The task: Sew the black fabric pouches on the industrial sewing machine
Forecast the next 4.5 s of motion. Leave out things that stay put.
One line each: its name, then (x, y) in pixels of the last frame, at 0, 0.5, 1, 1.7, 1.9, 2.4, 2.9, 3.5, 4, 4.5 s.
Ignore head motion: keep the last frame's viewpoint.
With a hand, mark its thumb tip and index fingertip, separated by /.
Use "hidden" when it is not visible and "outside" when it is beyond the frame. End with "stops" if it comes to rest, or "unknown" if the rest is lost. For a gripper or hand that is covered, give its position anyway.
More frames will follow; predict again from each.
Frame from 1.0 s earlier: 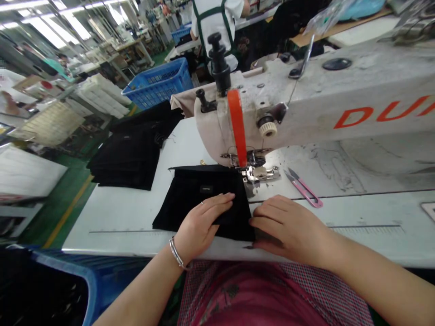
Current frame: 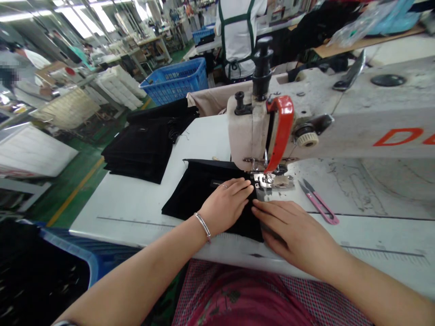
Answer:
black fabric zipper pouch: (211, 197) (214, 190) (215, 194) (215, 194) (215, 193) (214, 189) (215, 170) (213, 155) (212, 154) (221, 247)
left hand: (249, 200)/(256, 189) (242, 221)/(255, 212) (241, 221)/(253, 214) (250, 240)/(262, 237) (249, 240)/(260, 238) (249, 233)/(258, 233) (246, 202)/(253, 205) (246, 178)/(252, 179) (236, 175)/(248, 175) (236, 199)/(252, 183)
right hand: (267, 231)/(251, 212) (271, 241)/(272, 241) (269, 241)/(258, 236) (271, 248)/(265, 247) (271, 247)/(264, 247) (270, 246)/(259, 240) (263, 225)/(253, 212) (258, 210)/(253, 191) (268, 199)/(264, 195) (279, 188)/(274, 185)

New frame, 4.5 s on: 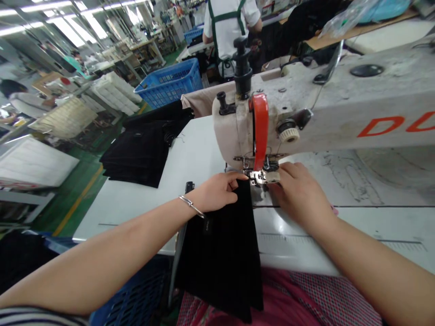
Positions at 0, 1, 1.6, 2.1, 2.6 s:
black fabric zipper pouch: (221, 246) (230, 245) (228, 231) stops
left hand: (233, 198)/(249, 181) (260, 206)/(255, 186) (236, 295)/(256, 274) (185, 267)/(181, 251) (261, 321)/(277, 307)
right hand: (275, 184)/(271, 182) (259, 214)/(253, 207) (292, 308)/(281, 297) (266, 290)/(265, 299) (266, 301)/(265, 303)

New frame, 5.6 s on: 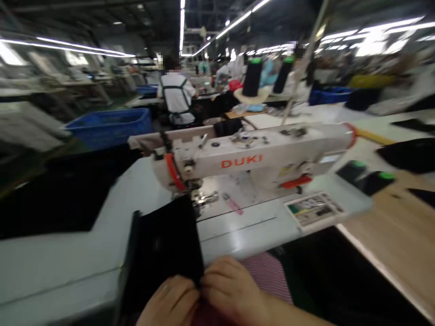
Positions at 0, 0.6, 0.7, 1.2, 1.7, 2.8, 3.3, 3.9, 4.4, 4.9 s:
black fabric zipper pouch: (163, 254) (162, 239) (162, 235) (164, 216) (162, 198) (160, 183) (159, 185) (146, 239) (157, 253) (157, 245)
left hand: (207, 297)/(212, 298) (190, 257)/(197, 236) (193, 267)/(198, 248) (186, 254)/(193, 248) (185, 227)/(192, 224) (180, 203)/(186, 201) (177, 208)/(186, 200) (179, 218)/(187, 211) (182, 229)/(193, 214) (183, 223)/(198, 214)
right hand: (198, 305)/(199, 305) (201, 282)/(189, 282) (200, 273)/(188, 275) (202, 251)/(190, 249) (197, 230)/(190, 225) (204, 206)/(198, 204) (205, 189)/(207, 189) (210, 210)/(207, 207) (202, 216)/(193, 216) (204, 224)/(197, 227)

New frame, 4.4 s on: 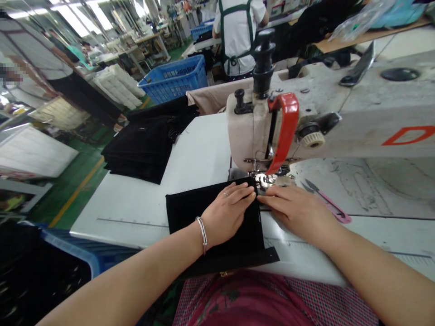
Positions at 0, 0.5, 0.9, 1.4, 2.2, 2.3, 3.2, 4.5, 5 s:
black fabric zipper pouch: (216, 226) (217, 219) (218, 219) (218, 218) (221, 211) (220, 211) (219, 212) (216, 169) (220, 154)
left hand: (244, 209)/(260, 197) (245, 203)/(266, 198) (244, 197)/(255, 195) (256, 206)/(256, 205) (263, 254)/(271, 230) (263, 253)/(270, 231) (260, 249)/(266, 226) (251, 198)/(258, 189) (242, 187)/(247, 185)
right hand: (272, 202)/(259, 198) (274, 214)/(263, 214) (268, 222)/(254, 219) (272, 220)/(262, 224) (288, 240)/(297, 257) (288, 229)/(283, 239) (281, 235)/(276, 244) (273, 204)/(257, 187) (277, 188)/(276, 187)

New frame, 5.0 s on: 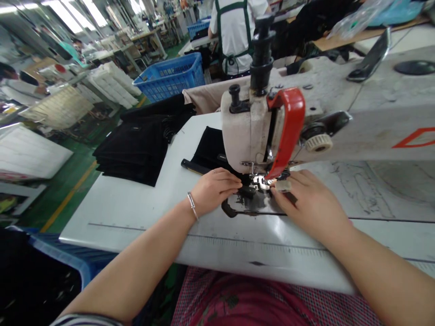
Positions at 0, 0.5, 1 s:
black fabric zipper pouch: (216, 156) (213, 170) (214, 166)
left hand: (239, 190)/(245, 188) (249, 196)/(252, 195) (249, 189)/(253, 190)
right hand: (276, 191)/(274, 189) (263, 202)/(259, 199) (265, 199)/(259, 196)

